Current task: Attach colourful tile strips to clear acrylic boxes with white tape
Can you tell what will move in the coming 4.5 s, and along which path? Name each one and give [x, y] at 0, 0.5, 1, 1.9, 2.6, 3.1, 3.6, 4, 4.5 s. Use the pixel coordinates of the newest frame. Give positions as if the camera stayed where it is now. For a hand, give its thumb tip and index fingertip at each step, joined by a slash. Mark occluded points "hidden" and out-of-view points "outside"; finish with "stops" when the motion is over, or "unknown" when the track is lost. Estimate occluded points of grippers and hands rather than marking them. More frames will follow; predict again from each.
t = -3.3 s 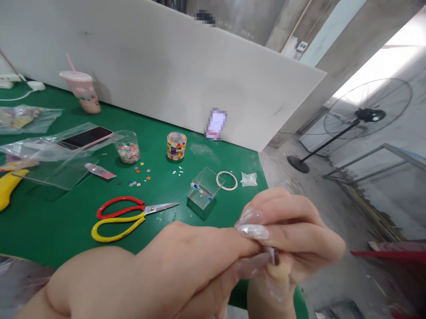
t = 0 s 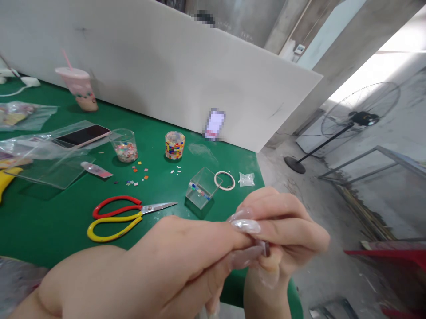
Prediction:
small dark red tile with white tape: [264, 249] [264, 248] [261, 241] [267, 249] [267, 249] [263, 243] [258, 238] [261, 238] [261, 240]
left hand: [237, 250]/[234, 281] [241, 250]/[239, 278] [264, 232]/[253, 230] [243, 259]/[234, 266] [264, 257]/[237, 262] [244, 238]/[232, 276] [221, 245]/[229, 272] [230, 252]/[240, 256] [232, 252]/[246, 245]

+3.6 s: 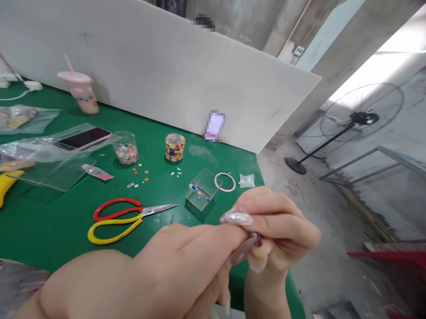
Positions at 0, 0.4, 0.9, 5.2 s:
small dark red tile with white tape: [258, 240] [261, 240] [261, 242] [236, 229]
left hand: [221, 248]/[229, 275] [230, 254]/[240, 259] [232, 254]/[246, 248] [194, 237]/[216, 262]
right hand: [246, 239]/[228, 218] [250, 238]/[237, 227] [248, 234]/[227, 218] unknown

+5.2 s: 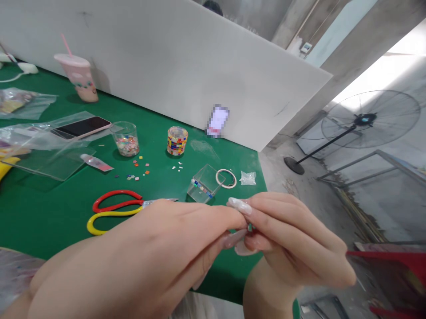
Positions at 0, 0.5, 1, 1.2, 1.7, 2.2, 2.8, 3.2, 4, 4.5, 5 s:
small dark red tile with white tape: [250, 228] [252, 228] [275, 226] [258, 197] [247, 181] [266, 171] [289, 168] [270, 170] [248, 164] [254, 187] [259, 205]
white tape backing scrap: hidden hidden [263, 223] [252, 204] [244, 189] hidden hidden hidden hidden hidden hidden
left hand: [204, 234]/[227, 262] [217, 231]/[225, 263] [263, 216]/[255, 216] [234, 214]/[243, 229] [225, 201]/[240, 217] unknown

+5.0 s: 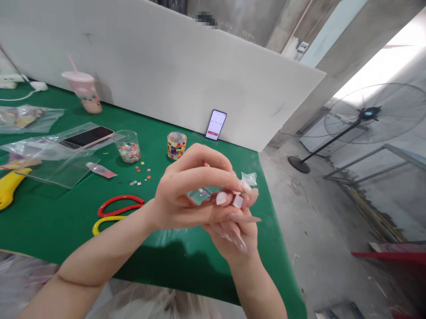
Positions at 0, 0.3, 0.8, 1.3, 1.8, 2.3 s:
clear acrylic box with colourful tile strip: [202, 194] [202, 194] [202, 194] [200, 194] [211, 189] [205, 200]
small dark red tile with white tape: [238, 201] [240, 203] [193, 155] [200, 163] hidden hidden
left hand: [248, 214]/[244, 196] [254, 217]/[248, 201] [209, 158]/[202, 152] [205, 163]/[201, 167] [205, 186]/[196, 193] [216, 182]/[204, 190]
right hand: [232, 193]/[208, 211] [243, 192]/[212, 217] [208, 204]/[210, 183] [199, 197]/[201, 186] [233, 164]/[226, 157] [264, 167]/[231, 157]

